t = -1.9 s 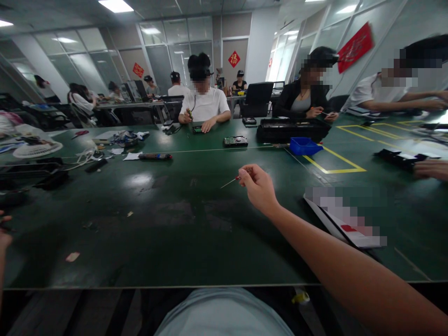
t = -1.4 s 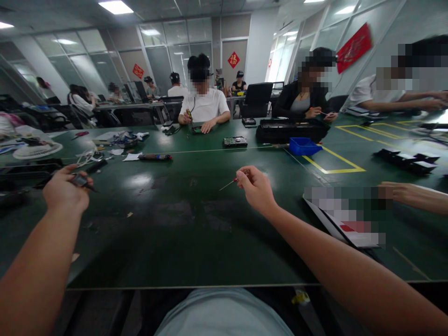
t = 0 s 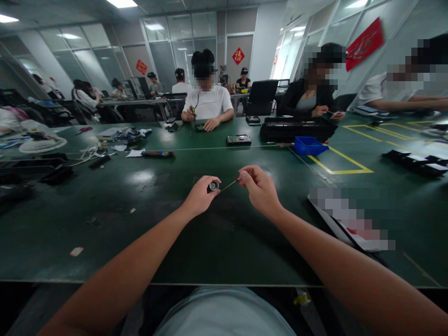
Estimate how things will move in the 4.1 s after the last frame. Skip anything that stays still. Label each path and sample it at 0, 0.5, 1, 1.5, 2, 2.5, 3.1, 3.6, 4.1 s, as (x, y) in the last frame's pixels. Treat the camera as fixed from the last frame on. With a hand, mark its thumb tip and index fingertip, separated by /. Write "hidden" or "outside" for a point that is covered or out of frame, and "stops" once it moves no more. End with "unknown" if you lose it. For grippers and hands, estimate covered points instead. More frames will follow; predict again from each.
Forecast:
right hand: (242, 172)/(239, 175) (241, 172)/(240, 172) (234, 177)/(243, 184) (237, 180)/(235, 177) (242, 173)/(234, 172) (242, 174)/(235, 174) (249, 164)/(244, 172) (244, 169)/(240, 174) (240, 176)/(236, 178)

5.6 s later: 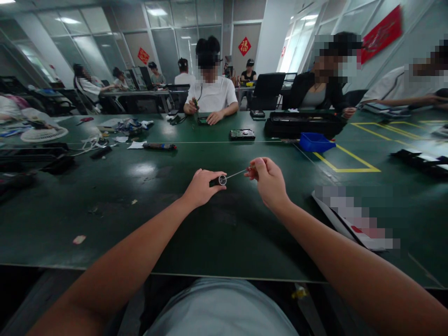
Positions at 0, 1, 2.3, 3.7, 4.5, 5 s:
right hand: (256, 157)/(251, 165) (241, 169)/(241, 174) (243, 168)/(241, 167) stops

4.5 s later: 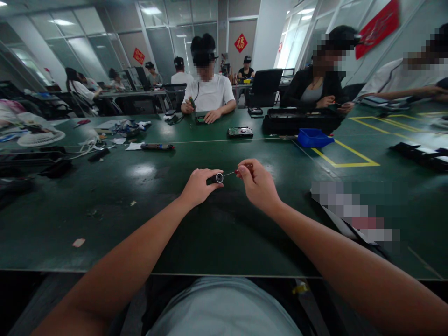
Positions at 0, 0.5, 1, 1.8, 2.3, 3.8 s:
left hand: (223, 184)/(224, 172) (223, 185)/(225, 173) (224, 186)/(225, 174) (224, 189)/(226, 177) (223, 187)/(224, 174) (200, 172)/(201, 172)

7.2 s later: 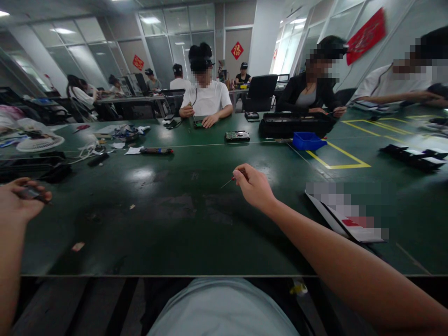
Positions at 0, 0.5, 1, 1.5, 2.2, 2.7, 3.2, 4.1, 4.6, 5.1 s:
black cylindrical part with silver ring: (33, 193) (135, 169) (208, 180) (211, 183) stops
left hand: (34, 186)/(32, 183) (134, 163)/(132, 157) (209, 177)/(216, 167) (215, 188)/(219, 176) stops
right hand: (235, 172)/(234, 176) (236, 171)/(234, 175) (234, 171)/(233, 176) (233, 174)/(230, 171) (236, 171)/(234, 169) (234, 170)/(236, 175) (233, 174)/(233, 174) (236, 172)/(230, 167) (238, 167)/(234, 170) (246, 159)/(243, 167)

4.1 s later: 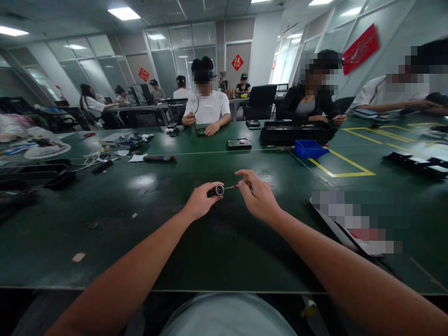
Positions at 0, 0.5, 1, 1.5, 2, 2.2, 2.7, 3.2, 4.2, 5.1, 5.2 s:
right hand: (240, 182)/(234, 176) (242, 176)/(238, 180) (250, 168)/(247, 176) (247, 173)/(243, 177) (236, 181)/(236, 185) (240, 181)/(236, 182) (243, 178)/(236, 178) (242, 177)/(238, 179) (245, 173)/(242, 178) (241, 179)/(236, 181) (241, 180)/(236, 178)

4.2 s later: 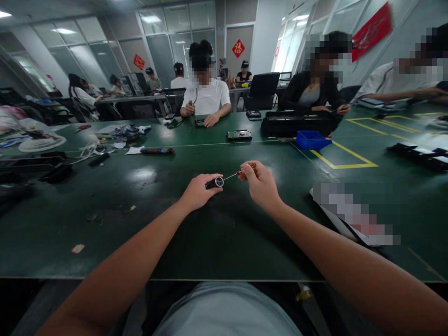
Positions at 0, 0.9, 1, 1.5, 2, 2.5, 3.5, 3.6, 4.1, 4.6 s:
black cylindrical part with silver ring: (216, 183) (215, 182) (215, 182) (215, 182) (216, 182) (215, 180) (216, 183) (215, 183) (213, 180) (215, 197)
small dark round insert: hidden hidden hidden hidden hidden hidden (222, 184) (222, 185) (220, 198) (221, 197)
left hand: (221, 189)/(223, 176) (219, 188)/(221, 176) (219, 188)/(221, 176) (219, 188)/(222, 175) (219, 187)/(223, 176) (219, 187)/(222, 175) (220, 190)/(222, 178) (219, 189)/(222, 178) (217, 185)/(219, 176) (223, 202)/(223, 195)

